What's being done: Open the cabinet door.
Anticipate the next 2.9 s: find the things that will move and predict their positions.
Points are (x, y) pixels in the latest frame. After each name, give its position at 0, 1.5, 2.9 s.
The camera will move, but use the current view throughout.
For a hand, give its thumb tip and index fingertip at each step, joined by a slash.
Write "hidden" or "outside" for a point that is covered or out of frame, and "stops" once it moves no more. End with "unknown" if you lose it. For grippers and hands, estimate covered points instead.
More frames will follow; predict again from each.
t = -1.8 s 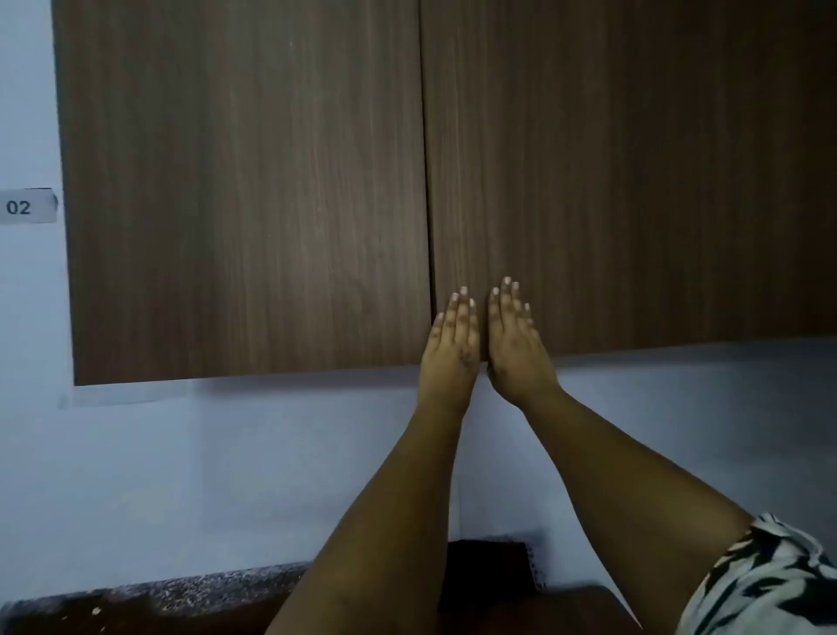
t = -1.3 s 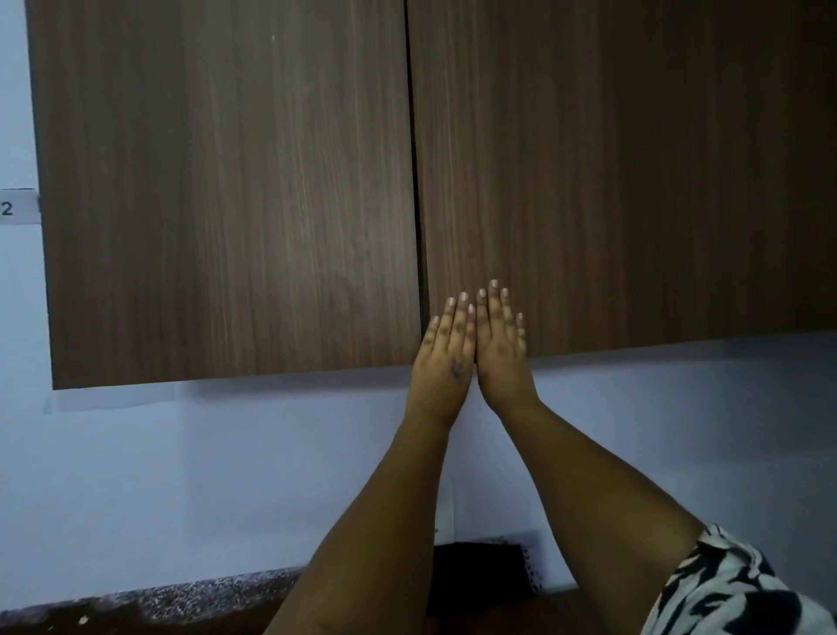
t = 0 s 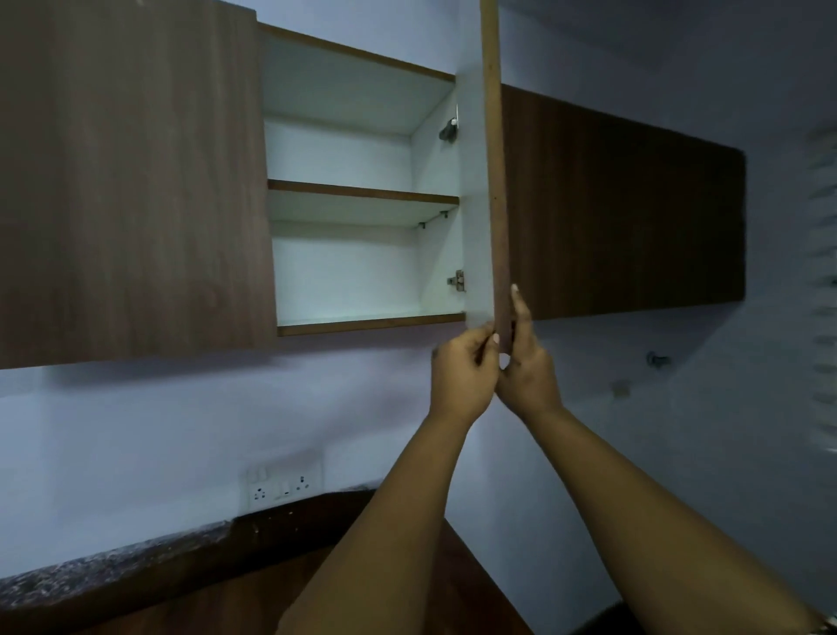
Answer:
right wooden cabinet door: (483, 170) (527, 193) (527, 193)
left wooden cabinet door: (133, 183) (133, 183) (106, 200)
left hand: (492, 337)/(500, 322) (540, 337)/(519, 299) (240, 327)/(241, 302)
right hand: (487, 339)/(518, 289) (546, 337)/(546, 312) (258, 293)/(269, 292)

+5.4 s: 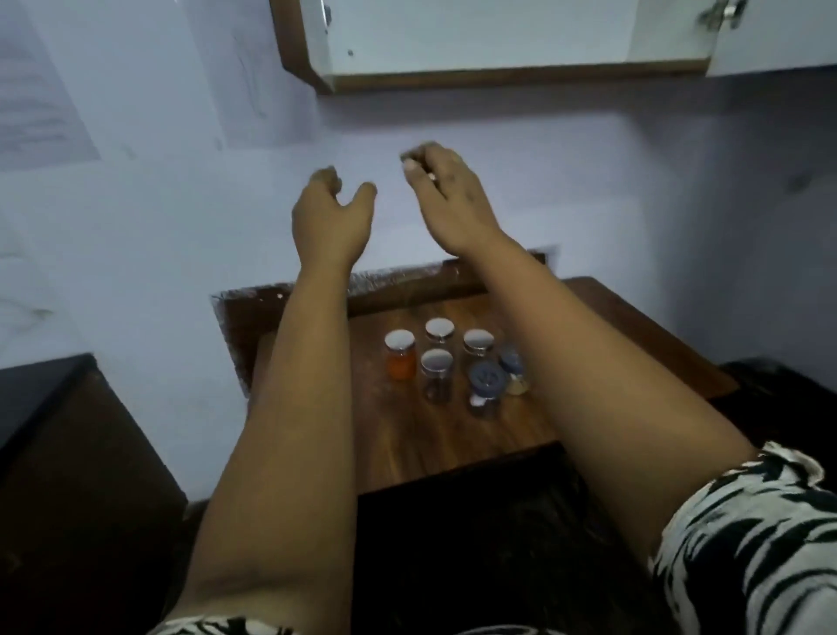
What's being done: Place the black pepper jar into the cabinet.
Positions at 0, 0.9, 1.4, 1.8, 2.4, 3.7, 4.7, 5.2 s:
black pepper jar with grey lid: (485, 389) (489, 366) (492, 315) (489, 276) (492, 255) (510, 248) (518, 193) (500, 51)
left hand: (366, 175)/(328, 161) (486, 372)/(470, 365) (496, 345)/(467, 327) (494, 304)/(478, 299) (480, 270)/(461, 257) (511, 284)/(474, 241) (508, 230)/(482, 185) (483, 95)/(458, 27)
right hand: (412, 163)/(407, 167) (482, 395)/(483, 359) (478, 312)/(488, 309) (474, 275)/(480, 277) (480, 255)/(481, 265) (498, 281)/(501, 243) (502, 225)/(505, 184) (474, 90)/(492, 26)

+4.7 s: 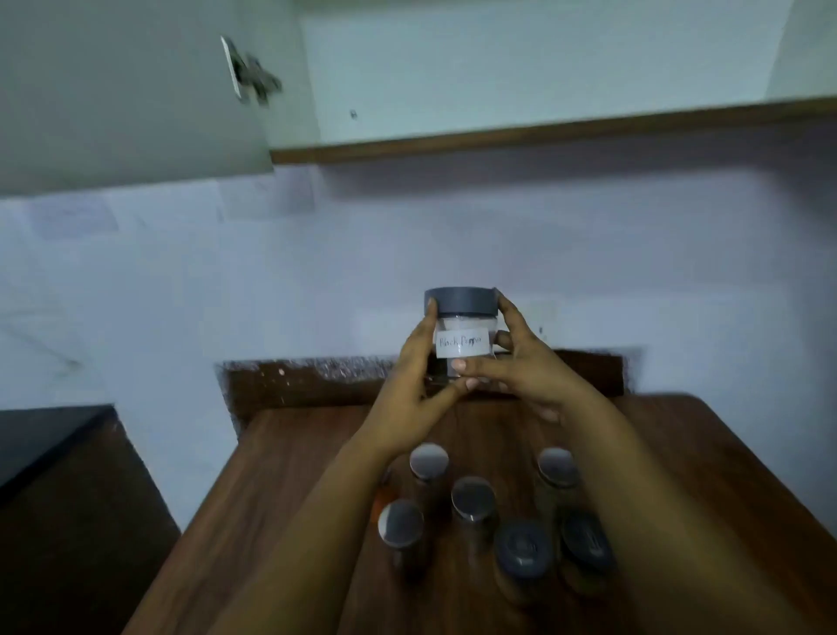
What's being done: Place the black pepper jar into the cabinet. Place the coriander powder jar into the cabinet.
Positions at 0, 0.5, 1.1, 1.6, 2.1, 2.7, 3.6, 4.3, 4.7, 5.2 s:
black pepper jar with grey lid: (463, 333) (407, 120) (372, 88) (325, 104) (312, 106) stops
coriander powder jar with grey lid: (586, 553) (586, 553) (586, 553) (586, 553) (586, 553) (586, 553) (586, 553) (586, 553) (591, 555) (620, 538)
left hand: (466, 375)/(429, 300) (414, 167)/(354, 62) (365, 125)/(305, 69) (343, 178)/(324, 140) (346, 183)/(328, 137) (341, 186)/(328, 138) (342, 170)/(322, 135) (558, 496)/(541, 473) (541, 554)/(526, 501) (604, 532)/(563, 496)
right hand: (455, 367)/(487, 290) (396, 159)/(445, 55) (359, 111)/(399, 23) (313, 129)/(349, 54) (303, 128)/(337, 63) (301, 128)/(335, 60) (348, 148)/(348, 122) (548, 490)/(570, 456) (574, 574)/(575, 504) (585, 476)/(598, 483)

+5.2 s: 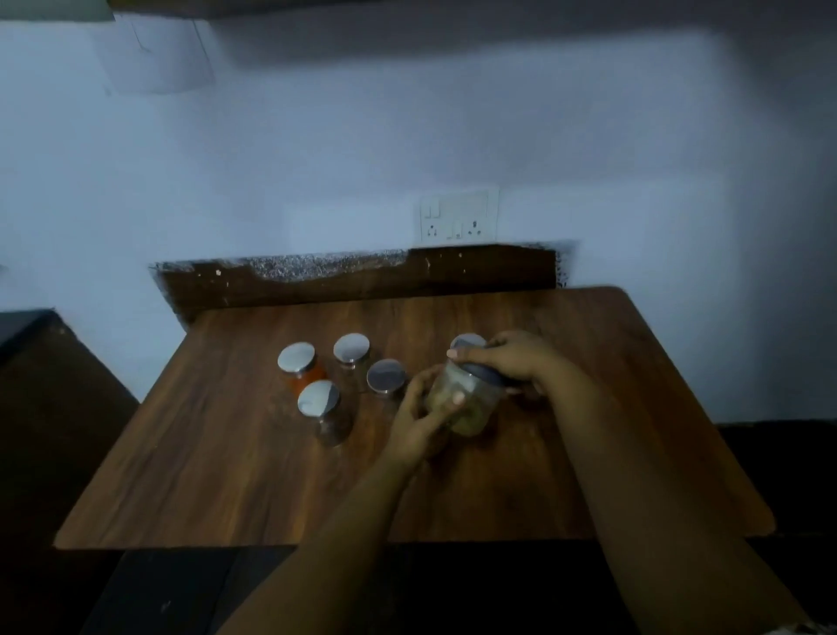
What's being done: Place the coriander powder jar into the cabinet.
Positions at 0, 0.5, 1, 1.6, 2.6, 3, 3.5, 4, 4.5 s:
coriander powder jar with grey lid: (467, 395) (454, 313) (398, 272) (338, 225) (306, 161) outside outside outside outside
left hand: (459, 392)/(441, 368) (472, 337)/(433, 310) (410, 297)/(396, 280) (345, 259)/(339, 229) (312, 191)/(292, 153) (244, 37)/outside (229, 4)/outside (218, 20)/outside (221, 26)/outside
right hand: (448, 347)/(475, 357) (451, 288)/(466, 294) (397, 255)/(412, 258) (350, 202)/(358, 207) (312, 199)/(338, 139) (214, 15)/outside outside outside outside

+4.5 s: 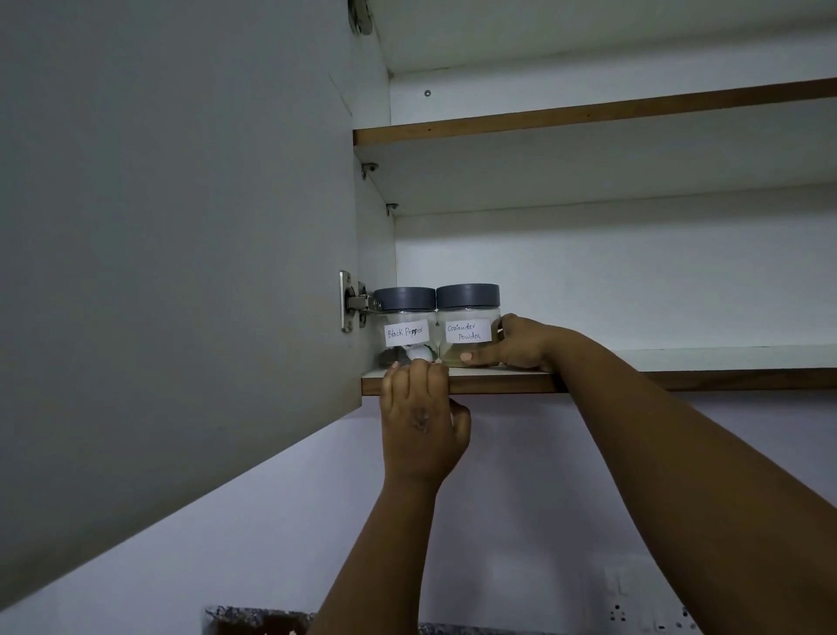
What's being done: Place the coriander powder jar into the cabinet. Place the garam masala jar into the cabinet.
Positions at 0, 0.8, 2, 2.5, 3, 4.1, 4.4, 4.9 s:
garam masala jar with grey lid: hidden hidden outside outside outside outside outside (745, 560)
left hand: (452, 407)/(441, 375) (499, 409)/(456, 372) outside outside outside outside outside outside/(723, 508)
right hand: (465, 358)/(483, 334) (517, 362)/(531, 331) outside outside outside outside outside outside/(831, 492)

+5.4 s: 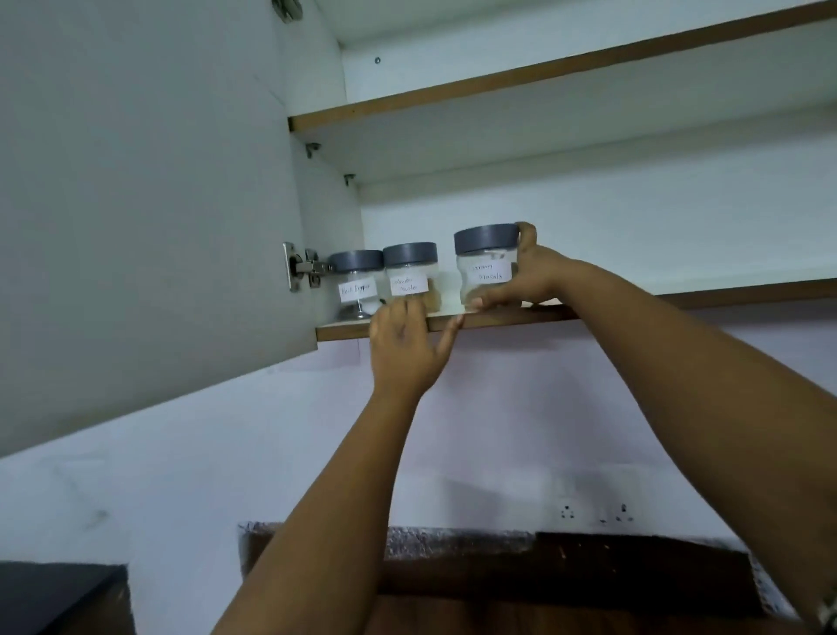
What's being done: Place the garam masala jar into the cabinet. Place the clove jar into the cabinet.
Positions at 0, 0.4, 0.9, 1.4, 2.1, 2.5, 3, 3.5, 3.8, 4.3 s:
garam masala jar with grey lid: (489, 267) (469, 271) (467, 271) (466, 278) stops
left hand: (452, 314)/(419, 315) (439, 319)/(415, 324) (439, 320)/(417, 325) (440, 323)/(415, 324) outside outside outside outside outside outside
right hand: (472, 306)/(511, 228) (452, 303)/(491, 241) (452, 302)/(509, 240) (501, 330)/(505, 299) outside outside outside outside outside/(432, 634) (420, 628)/outside

